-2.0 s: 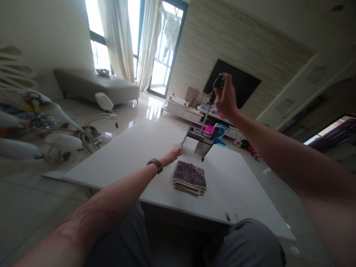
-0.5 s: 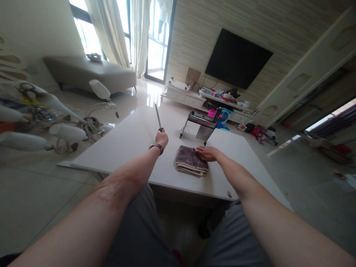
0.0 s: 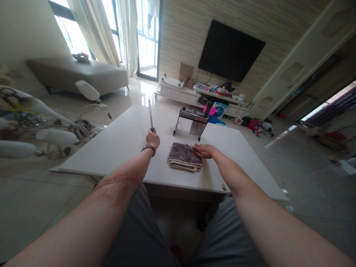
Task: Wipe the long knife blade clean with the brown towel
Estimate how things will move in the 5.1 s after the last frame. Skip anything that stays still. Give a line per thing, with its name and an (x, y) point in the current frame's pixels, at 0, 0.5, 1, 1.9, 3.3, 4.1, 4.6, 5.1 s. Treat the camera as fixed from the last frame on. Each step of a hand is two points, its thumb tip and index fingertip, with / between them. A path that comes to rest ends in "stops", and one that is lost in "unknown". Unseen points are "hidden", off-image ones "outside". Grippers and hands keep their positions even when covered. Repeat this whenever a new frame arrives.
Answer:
long steel blade (honing rod) with black handle: (151, 121) (155, 120) (159, 111) (199, 133) (208, 142) (211, 134) (212, 137) (209, 140)
folded brown towel: (185, 156) (185, 156) (189, 155) hidden (221, 131) (207, 142) (216, 135) (226, 131)
left hand: (154, 130)/(154, 132) (155, 132)/(154, 133) (162, 124)/(164, 127) (194, 145)/(193, 150) (203, 151)/(198, 152) (197, 150)/(191, 154) (202, 148)/(196, 153) (201, 154)/(196, 156)
right hand: (197, 154)/(193, 150) (195, 154)/(195, 150) (196, 146)/(195, 145) unknown

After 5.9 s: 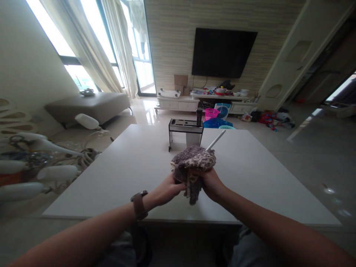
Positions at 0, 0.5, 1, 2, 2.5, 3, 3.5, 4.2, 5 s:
long steel blade (honing rod) with black handle: (201, 156) (202, 155) (201, 157) (202, 162) (200, 163) (192, 149) (201, 157) (201, 163) (200, 157)
folded brown towel: (193, 167) (194, 166) (193, 168) (217, 151) (230, 142) (201, 160) (195, 166) (227, 145) (194, 166)
left hand: (190, 187)/(186, 188) (192, 185)/(188, 187) (190, 186)/(185, 189) (192, 186)/(191, 186) (189, 184)/(188, 186) (185, 178)/(183, 178) (190, 185)/(191, 184) stops

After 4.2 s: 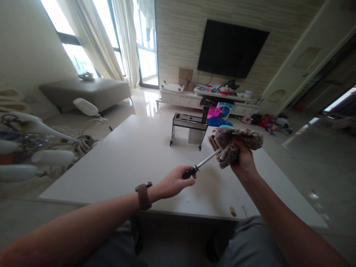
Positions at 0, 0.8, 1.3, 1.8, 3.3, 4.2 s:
folded brown towel: (234, 144) (199, 162) (216, 151) (232, 144) (237, 143) (201, 162)
right hand: (233, 139)/(234, 137) (195, 164)/(198, 156) (215, 148)/(217, 145) (229, 139)/(225, 137) (237, 136)/(235, 133) (197, 164)/(200, 156)

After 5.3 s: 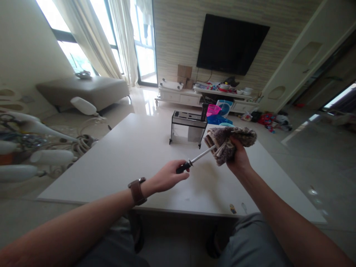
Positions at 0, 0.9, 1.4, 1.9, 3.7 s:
folded brown towel: (229, 142) (205, 156) (213, 150) (222, 144) (201, 157)
left hand: (189, 174)/(190, 173) (192, 168)/(194, 167) (189, 170)/(187, 174) (187, 167)/(185, 170) (190, 169)/(185, 172)
right hand: (228, 137)/(225, 136) (202, 153)/(204, 151) unknown

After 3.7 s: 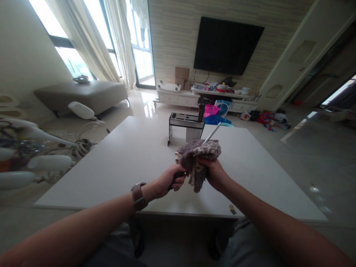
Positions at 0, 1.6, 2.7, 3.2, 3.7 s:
long steel blade (honing rod) with black handle: (198, 149) (199, 150) (204, 156) (204, 157) (201, 156)
folded brown towel: (198, 158) (214, 146) (219, 146) (223, 144) (227, 142)
left hand: (187, 171)/(182, 174) (190, 167)/(186, 175) (195, 173)/(189, 179) (190, 174)/(188, 178) (188, 170)/(188, 177)
right hand: (197, 158)/(197, 152) (215, 142)/(213, 141) (218, 140)/(220, 140) unknown

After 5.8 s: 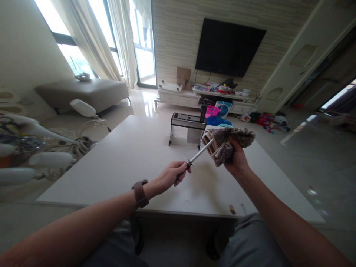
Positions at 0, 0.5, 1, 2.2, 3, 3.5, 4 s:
folded brown towel: (226, 143) (197, 162) (202, 159) (215, 149) (201, 158) (218, 146) hidden
left hand: (189, 163)/(190, 173) (190, 171)/(185, 175) (191, 167)/(187, 176) (190, 162)/(187, 172) (192, 165)/(187, 173) (194, 168)/(193, 176) (193, 168)/(191, 175)
right hand: (228, 136)/(221, 135) (194, 162)/(196, 156) (199, 157)/(200, 155) (212, 146)/(210, 144) (198, 158)/(200, 153) (216, 143)/(218, 141) unknown

